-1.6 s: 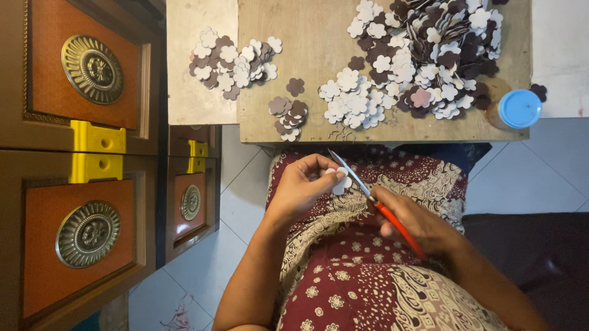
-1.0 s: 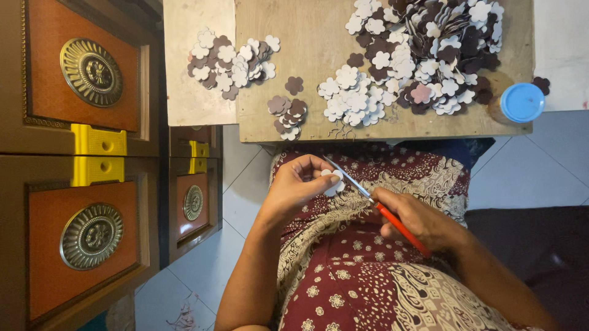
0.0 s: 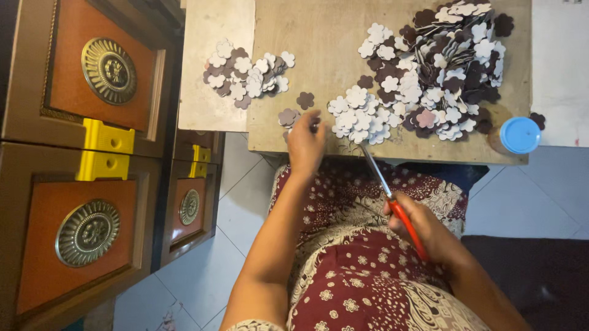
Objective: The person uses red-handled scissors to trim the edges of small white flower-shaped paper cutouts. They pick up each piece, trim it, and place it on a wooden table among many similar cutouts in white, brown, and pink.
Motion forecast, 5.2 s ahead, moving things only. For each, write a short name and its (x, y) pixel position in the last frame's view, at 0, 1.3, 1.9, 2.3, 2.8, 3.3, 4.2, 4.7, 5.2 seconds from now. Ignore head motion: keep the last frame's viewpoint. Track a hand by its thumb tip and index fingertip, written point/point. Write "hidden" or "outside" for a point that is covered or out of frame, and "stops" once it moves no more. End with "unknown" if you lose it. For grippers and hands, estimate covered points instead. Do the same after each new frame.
red-handled scissors: (391, 200) (369, 203) (370, 201) (374, 202) (381, 203) (383, 206) stops
white paper flower cutout: hidden hidden (315, 114) (321, 127) (351, 172) (353, 174) stops
left hand: (326, 120)/(318, 108) (311, 110)/(307, 105) (314, 115)/(311, 113) (312, 124)/(314, 122) (349, 170)/(346, 158) (349, 172)/(341, 165) (349, 174)/(342, 167) stops
right hand: (392, 212)/(388, 218) (364, 223)/(374, 218) (364, 218)/(371, 215) (368, 219)/(370, 217) (385, 231)/(366, 206) (384, 234)/(367, 207) (393, 237)/(374, 218) stops

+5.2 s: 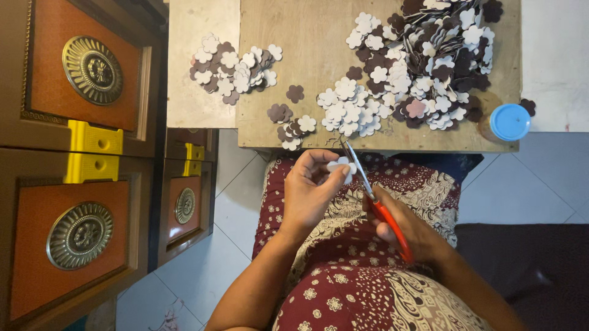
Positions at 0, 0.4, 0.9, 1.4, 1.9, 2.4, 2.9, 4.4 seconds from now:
white paper flower cutout: (342, 170) (340, 168) (334, 164) (343, 169) (340, 167) (344, 167) (346, 169) (359, 172)
left hand: (345, 169)/(337, 159) (342, 168)/(336, 154) (335, 163)/(328, 149) (343, 169)/(337, 155) (342, 166)/(334, 145) (344, 168)/(325, 141) (345, 169)/(334, 146) (360, 175)/(357, 166)
right hand: (386, 229)/(366, 210) (386, 229)/(371, 218) (385, 227)/(370, 216) (385, 229)/(361, 202) (386, 230)/(364, 204) (387, 235)/(361, 210) (391, 234)/(366, 215) (396, 235)/(373, 187)

